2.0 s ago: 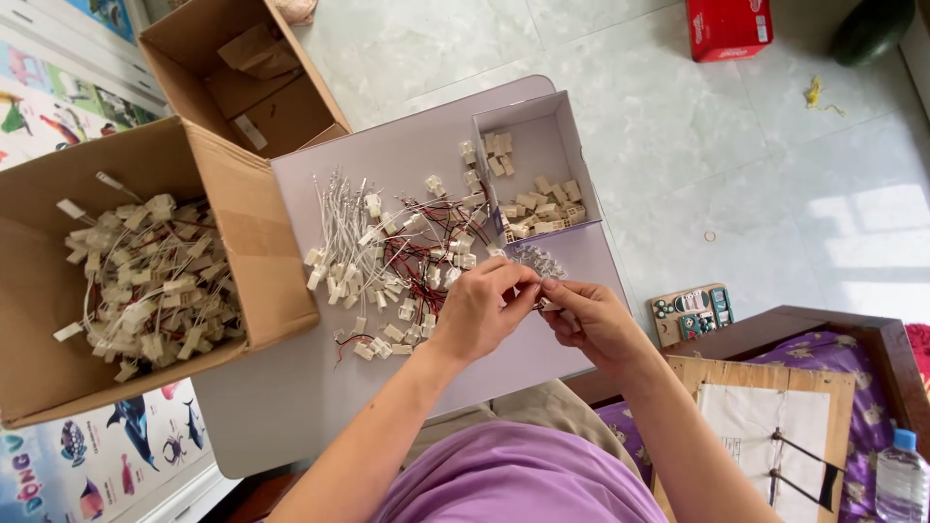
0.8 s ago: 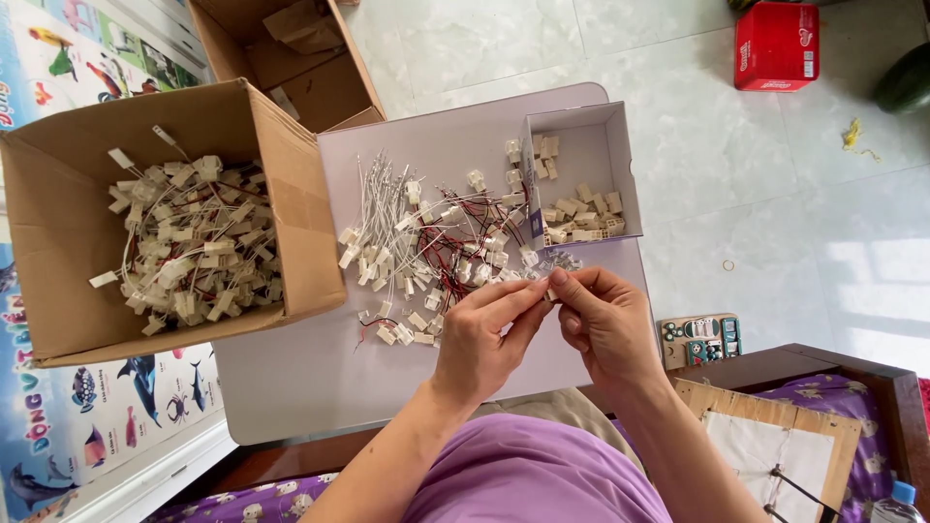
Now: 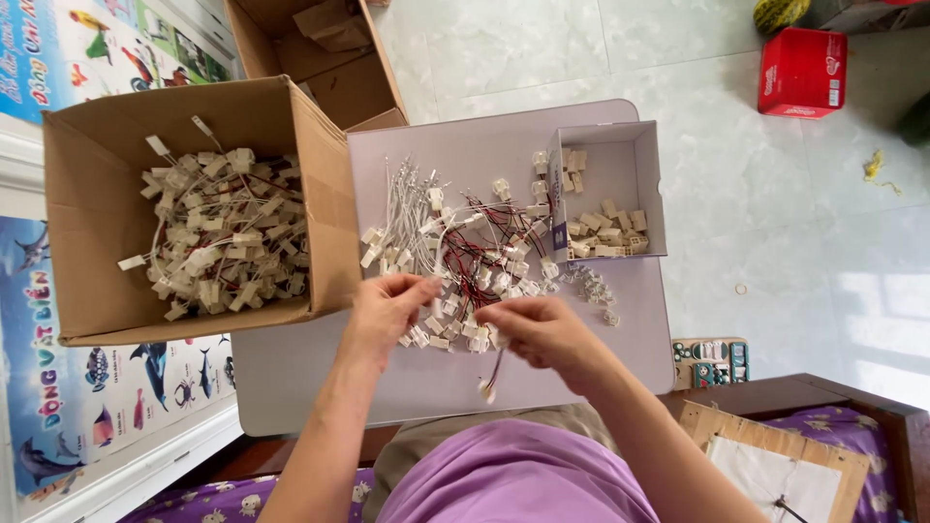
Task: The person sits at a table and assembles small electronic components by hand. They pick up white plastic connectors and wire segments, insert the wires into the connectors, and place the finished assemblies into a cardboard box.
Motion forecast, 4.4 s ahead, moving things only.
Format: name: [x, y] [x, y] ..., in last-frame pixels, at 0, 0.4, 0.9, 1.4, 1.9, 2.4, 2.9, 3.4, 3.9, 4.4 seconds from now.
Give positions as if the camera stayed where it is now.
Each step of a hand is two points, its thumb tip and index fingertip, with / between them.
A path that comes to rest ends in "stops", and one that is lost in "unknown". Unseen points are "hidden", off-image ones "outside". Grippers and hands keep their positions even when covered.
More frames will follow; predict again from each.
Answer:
red-black wire with white connectors: [494, 369] [485, 384] [543, 425] [538, 411] [540, 346] [535, 329] [543, 330] [532, 320] stops
white wire with white connector: [439, 276] [446, 302] [467, 286] [477, 301] [476, 376] [492, 366] [493, 364] [529, 319] [530, 326] [523, 318]
left hand: [437, 280]/[438, 292] [419, 266]/[428, 266] [480, 305]/[488, 308] [448, 257]/[454, 259] [530, 314]/[531, 318] [521, 306]/[534, 316] [520, 309]/[534, 316] [525, 329]/[514, 348] [522, 341]/[515, 358] [519, 320]/[516, 339]
right hand: [492, 309]/[481, 321] [465, 333]/[458, 343] [505, 326]/[483, 340] [506, 344]/[496, 368] [547, 274]/[530, 276] [546, 277]/[536, 282] [553, 279]/[536, 285] [575, 290]/[562, 284] [571, 304]/[549, 290] [537, 314]/[523, 300]

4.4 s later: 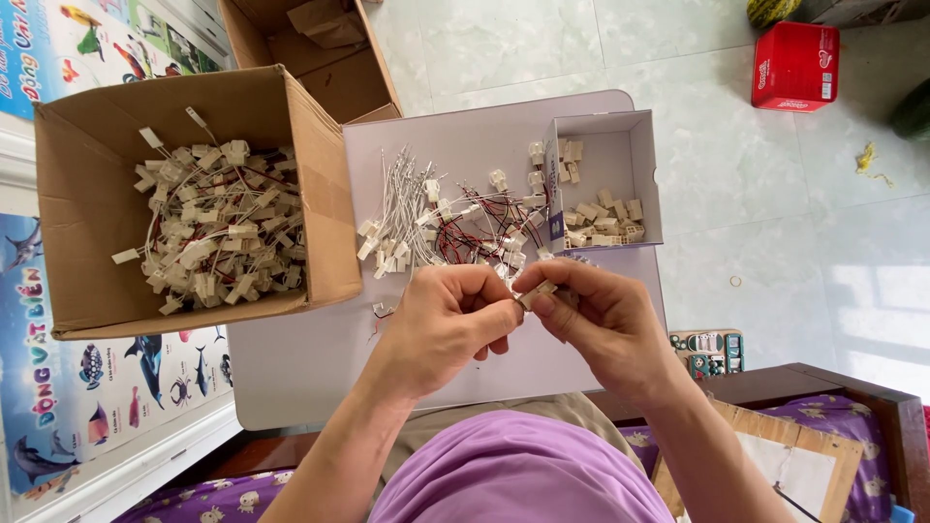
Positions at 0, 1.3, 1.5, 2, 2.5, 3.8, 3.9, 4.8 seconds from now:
red-black wire with white connectors: [526, 301] [583, 336] [585, 345] [572, 349] [548, 346] hidden hidden hidden
white wire with white connector: [520, 304] [555, 348] [555, 347] [538, 363] [515, 384] hidden hidden hidden
red-black wire with white socket: hidden hidden hidden hidden hidden [512, 292] [491, 296] [461, 320]
left hand: [517, 305]/[514, 324] [587, 292]/[576, 290] [566, 294]/[561, 293] [584, 315]/[585, 311] [555, 317]/[557, 292] [397, 328]/[400, 317] [389, 323]/[388, 318] [461, 290]/[474, 288]
right hand: [535, 300]/[520, 286] [611, 313]/[597, 315] [618, 322]/[604, 327] [599, 317]/[588, 334] [572, 309]/[557, 309] [536, 286]/[525, 293] [512, 292]/[500, 299] [469, 321]/[462, 345]

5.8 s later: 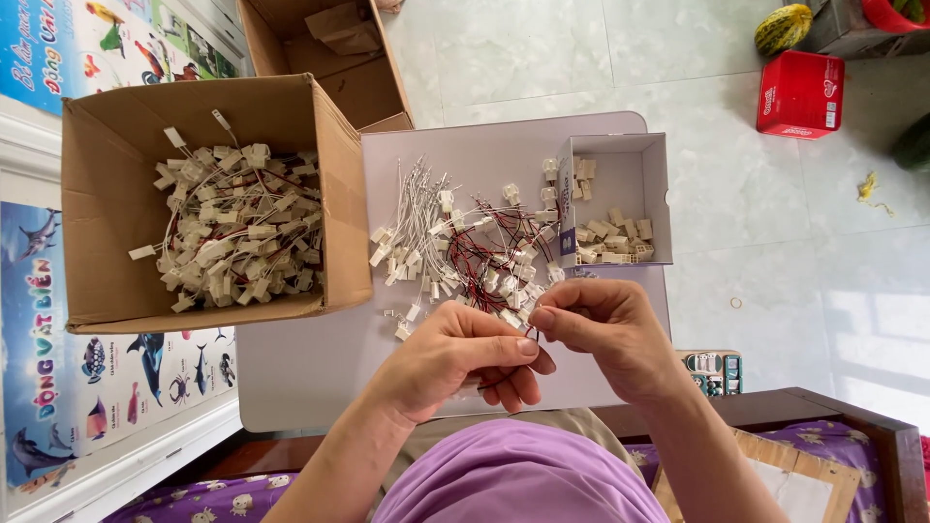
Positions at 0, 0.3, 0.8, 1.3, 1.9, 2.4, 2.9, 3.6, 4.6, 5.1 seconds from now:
red-black wire with white socket: [520, 356] [539, 317] [542, 319] [534, 320] [542, 345] [550, 338] [554, 333] [544, 331] [520, 316] [512, 332]
white plastic connector housing: hidden hidden hidden hidden [558, 319] [561, 308] [564, 318] [552, 322] [520, 315] [537, 317]
left hand: [527, 342]/[541, 364] [536, 329]/[541, 338] [542, 335]/[541, 321] [530, 333]/[536, 327] [533, 356]/[530, 366] [539, 348]/[541, 357] [534, 338]/[534, 351] [535, 334]/[537, 348] [520, 327]/[509, 333] [392, 321]/[389, 314]
right hand: [545, 317]/[539, 319] [549, 301]/[546, 307] [552, 302]/[550, 306] [546, 308]/[543, 318] [574, 313]/[559, 300] [575, 302]/[561, 277] [586, 300]/[577, 293] [565, 309]/[555, 303] [533, 322]/[523, 310] [541, 302]/[530, 308]

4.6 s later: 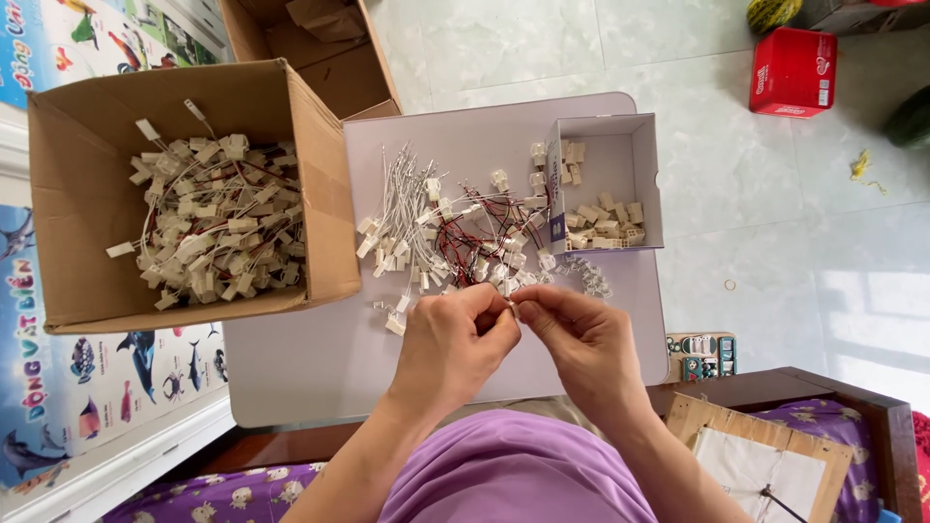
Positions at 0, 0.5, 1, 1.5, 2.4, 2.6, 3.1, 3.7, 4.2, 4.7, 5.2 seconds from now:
red-black wire with white socket: [513, 305] [506, 321] [482, 320] [500, 316] [501, 358] [478, 383] [562, 332] [569, 404] [579, 370] [557, 374] [549, 362]
white plastic connector housing: [513, 304] [531, 305] [493, 310] [511, 306] [483, 340] [478, 345] [522, 333] [525, 374] [559, 320] stops
white wire with white connector: hidden hidden hidden hidden [429, 288] [444, 287] [453, 281] [452, 293] [479, 359] [475, 344] [490, 341]
left hand: [513, 316]/[502, 322] [387, 312]/[383, 305] [475, 319]/[473, 299] [507, 323]/[500, 297] [427, 292]/[423, 294] [446, 294]/[450, 299] [410, 272]/[447, 289] [429, 254]/[446, 250] [497, 307]/[519, 317] [500, 307]/[516, 307] [492, 302]/[517, 314]
right hand: [527, 311]/[517, 299] [535, 291]/[524, 297] [514, 300]/[509, 297] [532, 298]/[528, 298] [498, 300]/[497, 325] [460, 314]/[451, 329] [487, 309]/[480, 336] [482, 347]/[480, 369] [523, 276]/[511, 282] [526, 272]/[512, 275] [527, 271]/[520, 272]

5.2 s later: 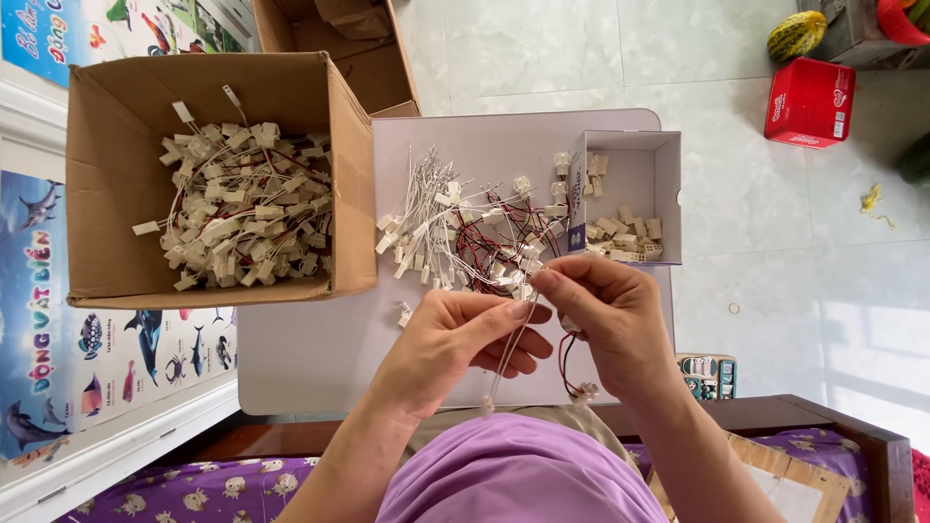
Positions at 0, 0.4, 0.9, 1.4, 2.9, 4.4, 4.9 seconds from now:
red-black wire with white socket: [567, 370] [594, 379] [576, 380] [539, 338] hidden [491, 327] [491, 338]
white plastic connector housing: [573, 328] [602, 333] [585, 332] [560, 307] hidden hidden hidden
white wire with white connector: [510, 346] [554, 316] [547, 301] [534, 307] hidden hidden [476, 356]
left hand: [517, 307]/[539, 321] [531, 340]/[544, 324] [538, 311]/[549, 312] [523, 301]/[526, 313] [537, 311]/[527, 328] [485, 309]/[490, 288] [495, 317]/[501, 303]
right hand: [550, 279]/[542, 279] [596, 286]/[576, 285] [574, 285]/[558, 288] [572, 275]/[550, 279] [543, 282]/[537, 272] [510, 294]/[497, 304] [514, 308]/[502, 318]

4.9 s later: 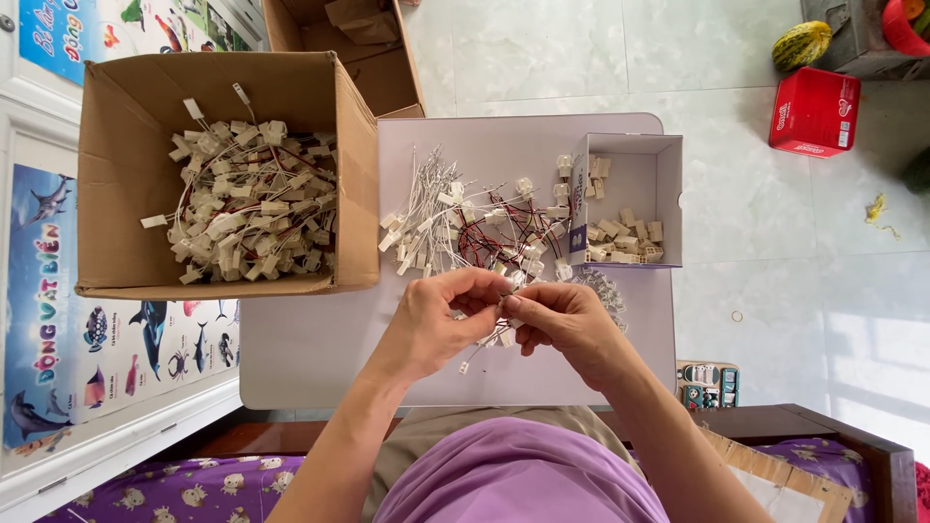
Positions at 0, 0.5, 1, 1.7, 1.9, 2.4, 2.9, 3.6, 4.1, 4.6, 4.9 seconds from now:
red-black wire with white socket: [494, 328] [480, 307] [479, 313] hidden hidden hidden hidden hidden hidden hidden hidden
white wire with white connector: [480, 346] [468, 316] hidden hidden hidden hidden hidden hidden hidden hidden hidden
red-black wire with white socket: hidden hidden hidden hidden hidden hidden [552, 272] [525, 280] [497, 291] [451, 288] [446, 308]
handful of white connector housings: hidden hidden hidden hidden hidden [605, 240] [606, 247] [631, 234] [558, 304] [520, 316] [535, 299]
small white and purple box: [628, 200] [628, 200] [628, 200] [628, 200] [628, 200] [626, 196] [624, 198] [611, 210] stops
left hand: [499, 307]/[504, 294] [504, 308]/[509, 282] [511, 308]/[515, 282] [283, 196]/[269, 174] [375, 229]/[364, 215] [555, 286]/[543, 282] [563, 273]/[552, 262] [522, 299]/[529, 264] [500, 263]/[509, 263] [455, 253]/[469, 254] [460, 281]/[471, 282]
right hand: [517, 300]/[505, 310] [535, 287]/[532, 273] [536, 282]/[537, 283] [612, 215]/[624, 205] [594, 224]/[607, 211] [603, 234]/[607, 240] [602, 235]/[605, 246] [655, 180]/[643, 207] [524, 281]/[505, 288] [471, 306]/[464, 308] [488, 273]/[487, 269]

